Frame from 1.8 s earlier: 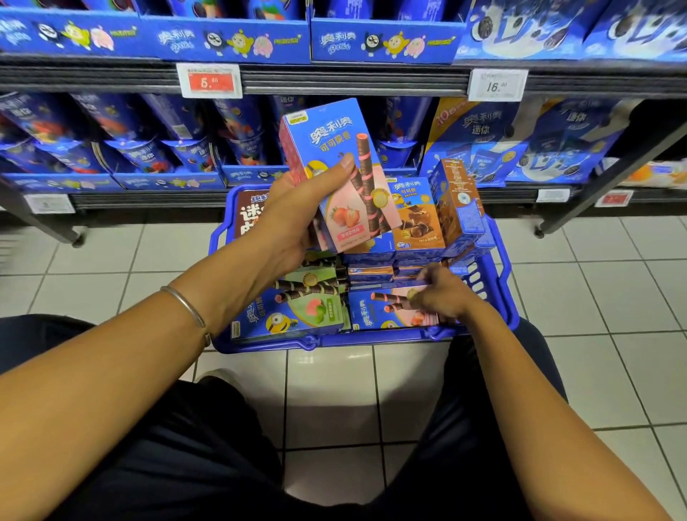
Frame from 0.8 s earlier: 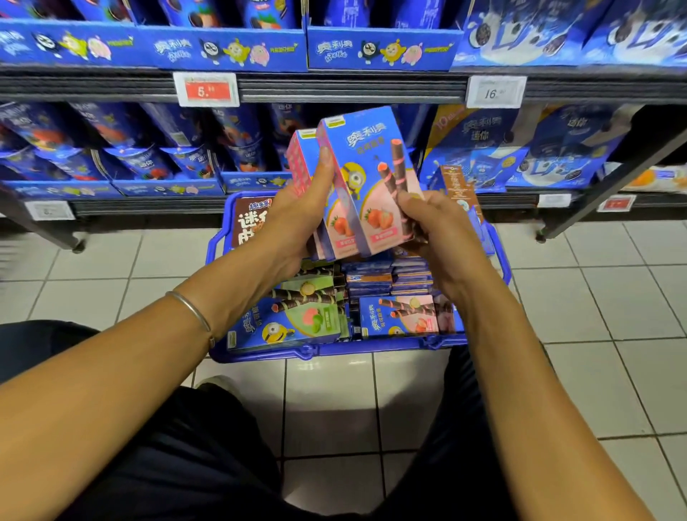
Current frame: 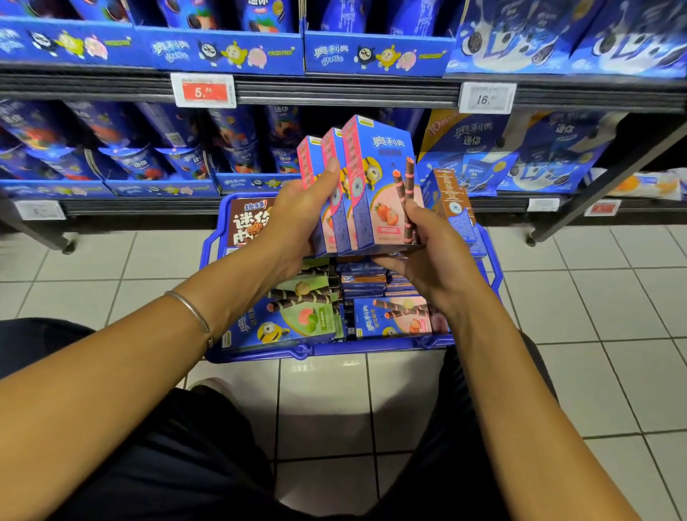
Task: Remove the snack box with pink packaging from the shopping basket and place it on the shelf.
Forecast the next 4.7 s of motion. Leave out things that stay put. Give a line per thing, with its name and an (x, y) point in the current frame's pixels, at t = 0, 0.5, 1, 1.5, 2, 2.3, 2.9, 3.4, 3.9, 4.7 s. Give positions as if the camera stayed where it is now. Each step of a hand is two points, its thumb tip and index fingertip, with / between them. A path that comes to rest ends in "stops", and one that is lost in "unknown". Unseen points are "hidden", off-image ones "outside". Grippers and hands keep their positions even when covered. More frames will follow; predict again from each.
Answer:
pink strawberry Oreo wafer roll box: (316, 188) (299, 164) (333, 242) (340, 250) (346, 250) (344, 247) (334, 237) (306, 162) (284, 151) hidden
pink strawberry Oreo wafer roll box: (339, 191) (310, 174) (339, 232) (343, 240) (349, 241) (347, 236) (337, 226) (313, 167) (292, 151) hidden
pink strawberry Oreo wafer roll box: (381, 185) (349, 177) (339, 168) (347, 169) (354, 171) (352, 168) (338, 157) (324, 172) (302, 164) hidden
pink strawberry Oreo wafer roll box: (393, 317) (393, 317) (393, 317) (382, 315) (387, 317) (386, 306) (445, 175) (364, 159) (335, 150) hidden
left hand: (337, 166)/(350, 188) (359, 170)/(339, 171) (338, 166)/(323, 176) (343, 166)/(341, 180) (351, 169)/(352, 182) (346, 160)/(355, 172) (323, 138)/(350, 159) (337, 139)/(337, 163) (299, 135)/(327, 150) unknown
right hand: (401, 205)/(382, 211) (367, 192)/(350, 194) (416, 210)/(384, 229) (376, 312)/(389, 298) (385, 318)/(396, 294) (381, 306)/(394, 297) (468, 167)/(445, 167) (385, 155)/(372, 164) (356, 156)/(338, 164) unknown

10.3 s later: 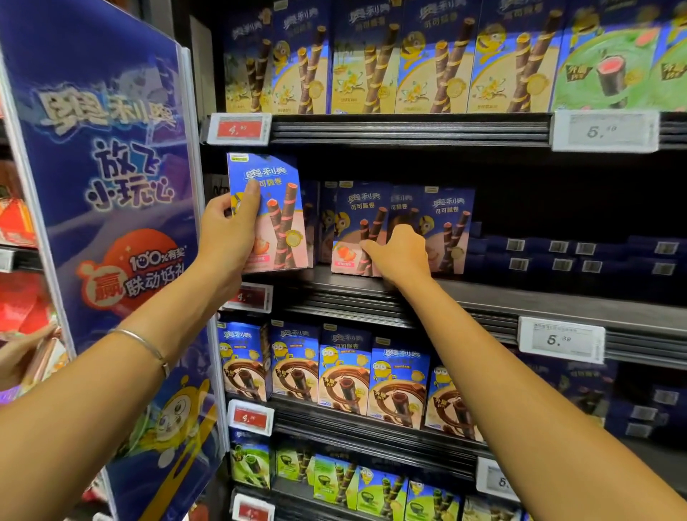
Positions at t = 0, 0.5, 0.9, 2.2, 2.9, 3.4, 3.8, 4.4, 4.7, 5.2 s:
pink strawberry Oreo wafer roll box: hidden hidden hidden (320, 225) (315, 225) (321, 224) (322, 225) (386, 221) (444, 221) (467, 236)
pink strawberry Oreo wafer roll box: (269, 213) (277, 215) (282, 218) (385, 218) (407, 232) (397, 230) stops
pink strawberry Oreo wafer roll box: (360, 229) (348, 227) (344, 226) hidden (341, 221) stops
left hand: (255, 179)/(269, 215) (260, 184)/(270, 206) (263, 187)/(267, 205) (299, 207)/(307, 211) (290, 206)/(292, 210) (296, 203)/(300, 207) (298, 205)/(303, 211) (364, 200)/(367, 211) (379, 199)/(348, 190) (338, 233)/(263, 200)
right hand: (360, 239)/(387, 246) (357, 243)/(367, 247) (354, 243)/(360, 245) (394, 241)/(402, 233) (416, 251)/(433, 249) (412, 251)/(422, 246) (409, 251)/(419, 247) (406, 241)/(414, 229) (460, 246)/(465, 232) (491, 260)/(500, 255)

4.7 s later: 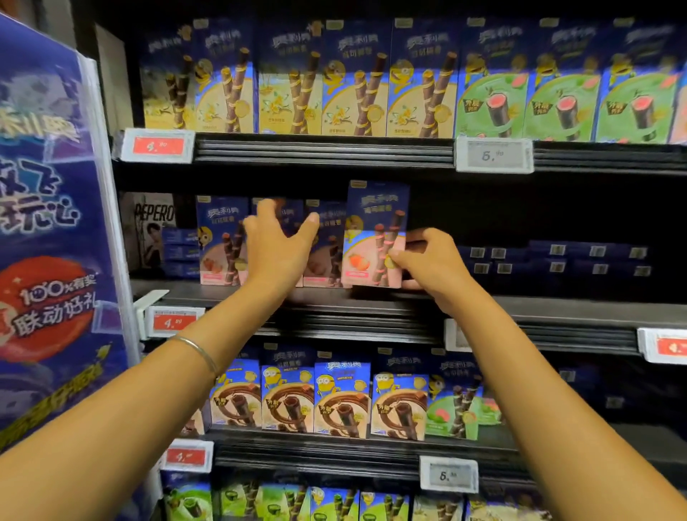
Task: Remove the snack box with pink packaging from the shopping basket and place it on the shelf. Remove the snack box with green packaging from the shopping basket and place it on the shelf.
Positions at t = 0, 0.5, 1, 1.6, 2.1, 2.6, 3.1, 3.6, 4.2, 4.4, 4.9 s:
pink strawberry Oreo wafer roll box: (375, 234) (398, 247) (388, 247) (380, 245) (380, 245) (380, 245) (380, 243) (380, 243) hidden hidden hidden
left hand: (312, 215)/(282, 207) (275, 250)/(192, 218) (272, 255)/(207, 234) (254, 254)/(198, 236) (254, 260)/(201, 243) (260, 260)/(196, 243) (265, 244)/(207, 223) (408, 449)/(385, 417) outside outside outside
right hand: (390, 257)/(394, 244) (419, 268)/(427, 263) (408, 269)/(412, 262) (396, 268)/(401, 263) (398, 269)/(402, 266) (387, 268)/(393, 266) (399, 247)/(415, 241) (578, 441)/(561, 429) outside outside outside

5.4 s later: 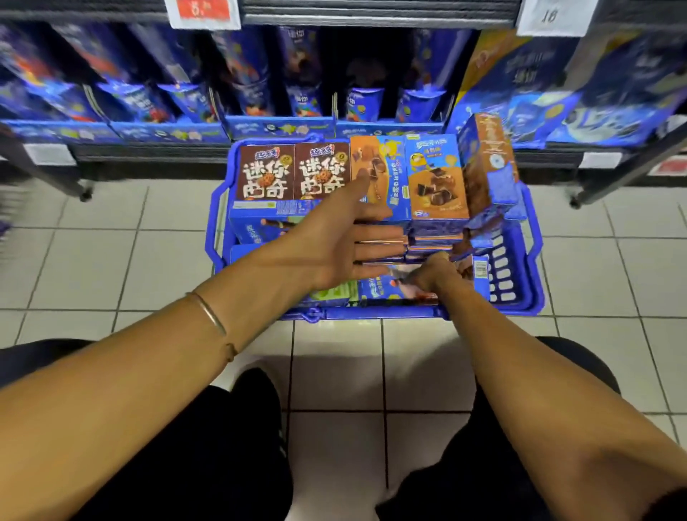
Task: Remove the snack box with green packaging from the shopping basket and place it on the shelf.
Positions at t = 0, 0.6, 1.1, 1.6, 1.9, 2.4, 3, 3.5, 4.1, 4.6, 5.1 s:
pink strawberry Oreo wafer roll box: (397, 284) (421, 260) (444, 193) (386, 186) (384, 195) (382, 200) (379, 198) (368, 186) (353, 242) (351, 237) (356, 242)
pink strawberry Oreo wafer roll box: (472, 275) (472, 275) (472, 275) (472, 275) (465, 271) (460, 270) (457, 265) (490, 153) (366, 164) (352, 157) (356, 159)
left hand: (367, 172)/(393, 217) (367, 167)/(384, 210) (417, 209)/(399, 242) (386, 171)/(377, 176) (371, 166)/(387, 183) (359, 157)/(375, 179) (354, 150)/(383, 167) (333, 127)/(381, 154) (367, 134)/(382, 147) (345, 133)/(361, 140) (350, 134)/(364, 142)
right hand: (391, 277)/(424, 271) (437, 242)/(446, 236) (472, 207)/(470, 187) (478, 220)/(476, 242) (450, 257)/(471, 245) (453, 271)/(488, 246) (478, 227)/(493, 227) (519, 186)/(510, 169) (382, 211)/(381, 194) (418, 251)/(432, 268) (407, 292)/(419, 280)

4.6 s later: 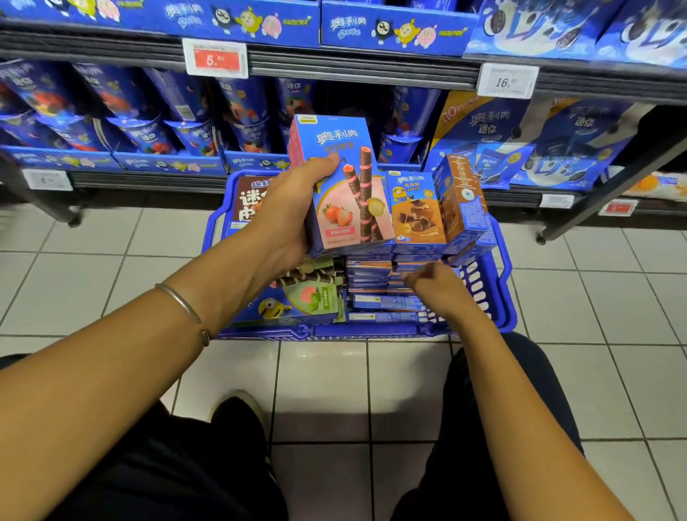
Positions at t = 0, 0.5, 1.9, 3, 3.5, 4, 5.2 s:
pink strawberry Oreo wafer roll box: (341, 252) (346, 256) (351, 257) (341, 181) (326, 191) (355, 241) (357, 241)
pink strawberry Oreo wafer roll box: (342, 183) (344, 185) (348, 187) (353, 174) (336, 182) (356, 232) (352, 229)
pink strawberry Oreo wafer roll box: (386, 303) (377, 301) (383, 302) (407, 146) (378, 167) (357, 153) (347, 151)
left hand: (338, 162)/(350, 170) (341, 163)/(353, 171) (351, 164)/(361, 177) (347, 141)/(365, 164) (326, 116)/(362, 164) (360, 156)/(368, 171) (363, 147)/(377, 163)
right hand: (401, 273)/(414, 288) (391, 315)/(402, 306) (406, 303)/(412, 286) (445, 195)/(429, 177) (387, 205)/(382, 180) (416, 220)/(401, 233) (408, 314)/(400, 318)

